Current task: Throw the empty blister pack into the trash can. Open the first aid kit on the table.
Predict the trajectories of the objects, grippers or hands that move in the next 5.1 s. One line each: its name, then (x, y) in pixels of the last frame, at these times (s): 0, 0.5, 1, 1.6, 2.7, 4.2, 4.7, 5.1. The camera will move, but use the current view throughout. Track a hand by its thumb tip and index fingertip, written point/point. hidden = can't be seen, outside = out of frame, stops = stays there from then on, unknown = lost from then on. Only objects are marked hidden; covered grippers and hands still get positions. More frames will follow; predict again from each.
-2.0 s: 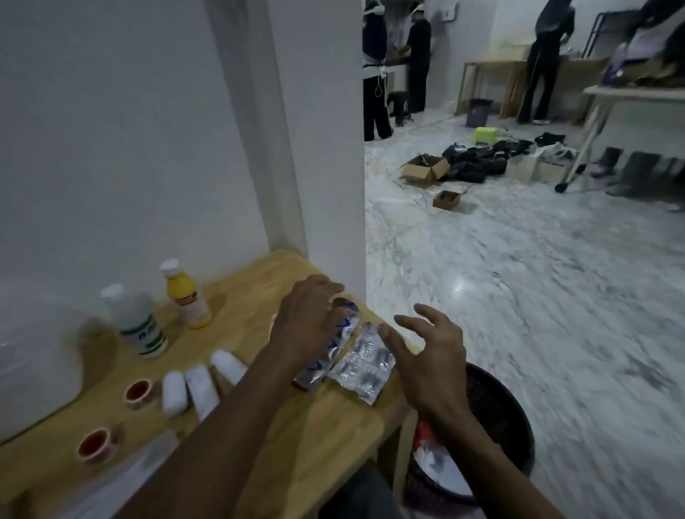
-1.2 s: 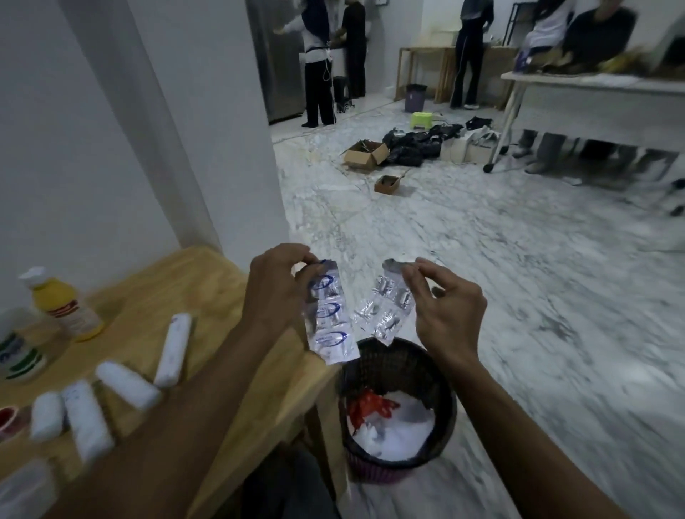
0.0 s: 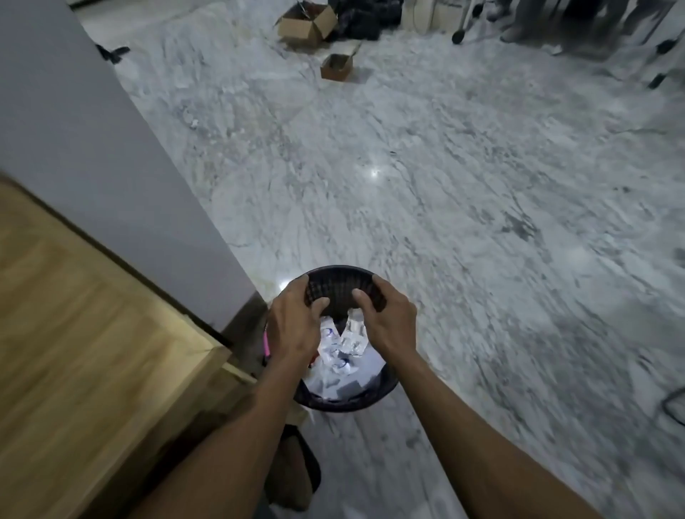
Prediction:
left hand: (327, 298)/(320, 287) (336, 291)/(310, 266) (342, 267)/(279, 208) unknown
right hand: (356, 290)/(372, 278) (371, 278)/(386, 266) (413, 239)/(413, 218) unknown

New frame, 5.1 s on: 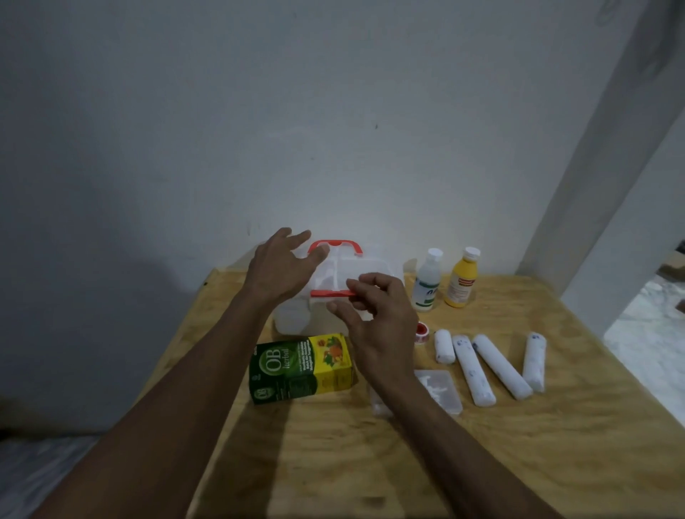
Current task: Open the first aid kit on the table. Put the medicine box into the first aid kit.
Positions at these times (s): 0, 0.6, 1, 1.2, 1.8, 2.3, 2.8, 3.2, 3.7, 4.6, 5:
green and yellow medicine box: (302, 368) (302, 368) (302, 368) (302, 368) (302, 368) (302, 368) (302, 368) (302, 369) (310, 367) (366, 274) (357, 283)
left hand: (323, 242)/(307, 227) (300, 219)/(293, 219) (308, 231)/(277, 224) (323, 251)/(287, 238) (312, 265)/(286, 241) (314, 267)/(291, 243) (314, 267)/(291, 247) (314, 267)/(292, 248) (314, 267)/(294, 250) stops
right hand: (332, 300)/(347, 277) (337, 263)/(345, 256) (340, 162)/(349, 155) (339, 147)/(351, 136) (342, 147)/(348, 139) (350, 157)/(360, 140) (335, 347)/(340, 312) (314, 382)/(313, 334) (322, 377)/(320, 332) (366, 269)/(364, 241) (353, 281)/(349, 255)

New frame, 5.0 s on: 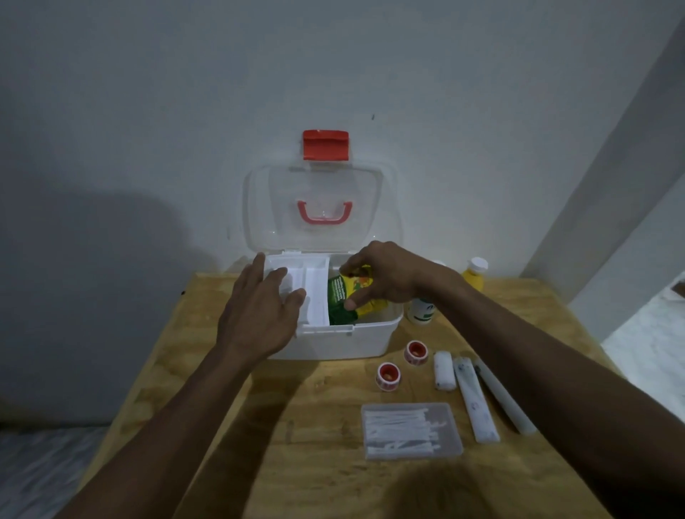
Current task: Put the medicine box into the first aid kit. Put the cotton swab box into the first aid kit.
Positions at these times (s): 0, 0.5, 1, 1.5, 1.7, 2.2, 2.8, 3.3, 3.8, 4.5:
green and yellow medicine box: (350, 297) (349, 308) (340, 314) stops
clear cotton swab box: (411, 430) (411, 430) (411, 430) (411, 430) (411, 430) (411, 430) (411, 430) (410, 431) (424, 395) (359, 281)
left hand: (299, 285)/(283, 264) (299, 286)/(283, 266) (300, 288)/(283, 267) (299, 287)/(284, 268) (300, 286)/(284, 269) (299, 286)/(283, 269) (300, 289)/(292, 276) (298, 287)/(295, 278) stops
right hand: (345, 300)/(341, 266) (347, 301)/(332, 280) (330, 285)/(330, 257) (313, 284)/(318, 248) (315, 284)/(318, 249) (319, 278)/(323, 248) (425, 431)/(424, 374) (418, 465)/(414, 394) (433, 429)/(425, 366) (364, 294)/(369, 265)

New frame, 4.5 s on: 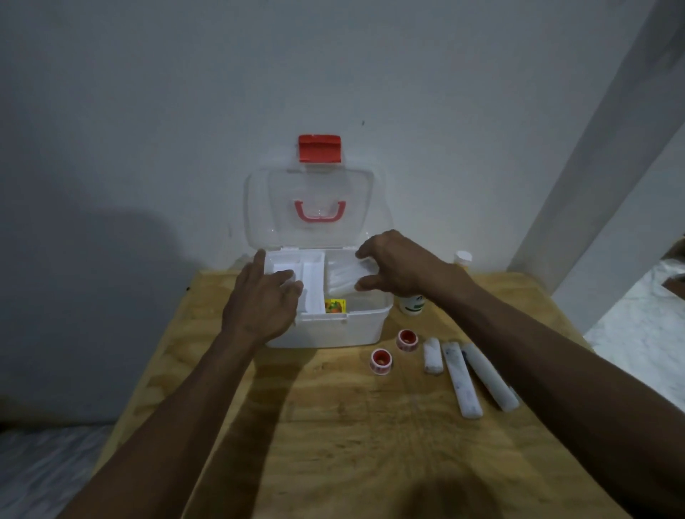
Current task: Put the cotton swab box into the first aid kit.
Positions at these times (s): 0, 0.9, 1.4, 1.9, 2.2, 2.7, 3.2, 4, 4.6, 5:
clear cotton swab box: (353, 274) (344, 283) (343, 278) (341, 278) (341, 278) (339, 278) (338, 278) hidden hidden hidden
right hand: (357, 285)/(362, 258) (332, 289)/(331, 264) (333, 280)/(347, 256) (346, 276)/(351, 260) (341, 278)/(346, 260) (327, 262)/(335, 250) (323, 263)/(339, 249) (307, 271)/(322, 232) (312, 265)/(321, 241) (325, 252)/(331, 230)

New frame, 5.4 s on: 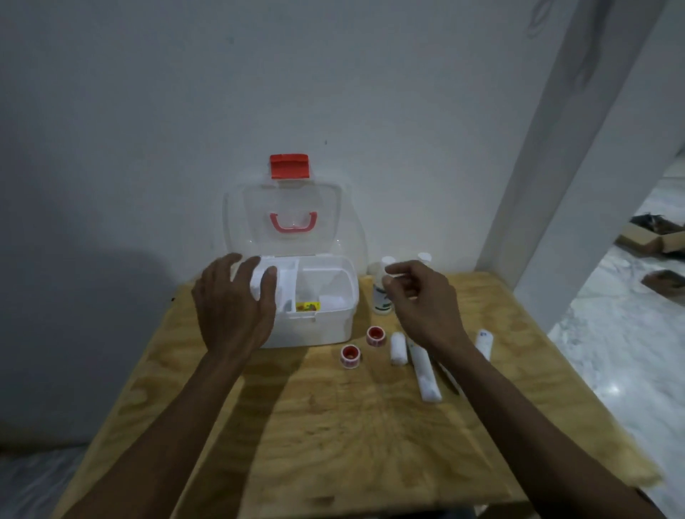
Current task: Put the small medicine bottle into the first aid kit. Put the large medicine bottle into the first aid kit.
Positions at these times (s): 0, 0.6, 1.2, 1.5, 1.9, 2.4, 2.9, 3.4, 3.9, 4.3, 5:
red and white tape roll: (350, 355) (354, 354) (338, 363) (327, 364) (252, 302) (247, 269) (248, 278) stops
red and white tape roll: (376, 335) (374, 335) (372, 343) (378, 340) (319, 275) (263, 262) (264, 273) stops
white bottle with green label: (383, 289) (383, 289) (383, 289) (383, 289) (383, 289) (383, 289) (383, 289) (383, 289) (383, 289) (383, 289) (393, 273)
yellow bottle with white cap: (424, 260) (424, 260) (424, 260) (424, 260) (424, 260) (424, 260) (424, 260) (424, 260) (424, 260) (424, 260) (421, 278)
left hand: (268, 272)/(257, 264) (361, 359)/(357, 350) (345, 369)/(341, 364) (335, 373)/(330, 369) (259, 308)/(255, 304) (252, 268)/(245, 264) (256, 276)/(246, 276) (249, 273)/(245, 272) (265, 265)/(263, 260) (363, 298)/(358, 286) (402, 268)/(386, 250)
right hand: (388, 278)/(387, 272) (371, 332)/(374, 328) (371, 342)/(374, 340) (376, 341)/(379, 342) (310, 274)/(318, 281) (252, 261)/(257, 261) (258, 267)/(263, 265) (259, 265)/(261, 265) (314, 263)/(315, 257) (431, 291)/(429, 291) (419, 263)/(426, 249)

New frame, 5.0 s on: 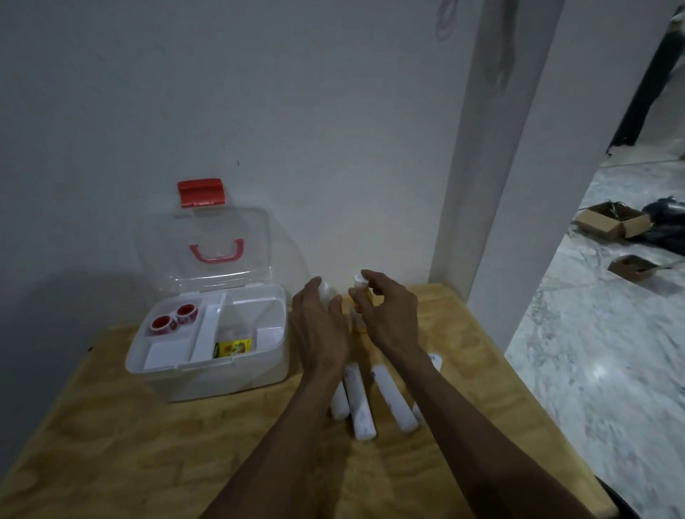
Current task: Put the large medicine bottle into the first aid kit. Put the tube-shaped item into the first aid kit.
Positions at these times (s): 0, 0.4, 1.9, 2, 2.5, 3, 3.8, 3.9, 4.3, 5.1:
white bottle with green label: (326, 301) (325, 304) (244, 307) (245, 310) (246, 316) stops
yellow bottle with white cap: (360, 303) (360, 304) (266, 314) (267, 318) stops
left hand: (332, 296)/(316, 277) (328, 294)/(321, 279) (248, 276)/(244, 261) (249, 280)/(246, 264) (253, 286)/(250, 271) (249, 295)/(254, 278) (241, 282)/(241, 268) (250, 288)/(248, 275) (336, 376)/(330, 364) (338, 390)/(335, 381)
right hand: (353, 287)/(362, 271) (355, 284)/(360, 274) (254, 287)/(263, 277) (255, 292)/(264, 281) (256, 301)/(262, 292) (256, 306)/(264, 294) (298, 300)/(307, 291) (328, 302)/(337, 296) (360, 382)/(363, 369) (356, 385)/(366, 369)

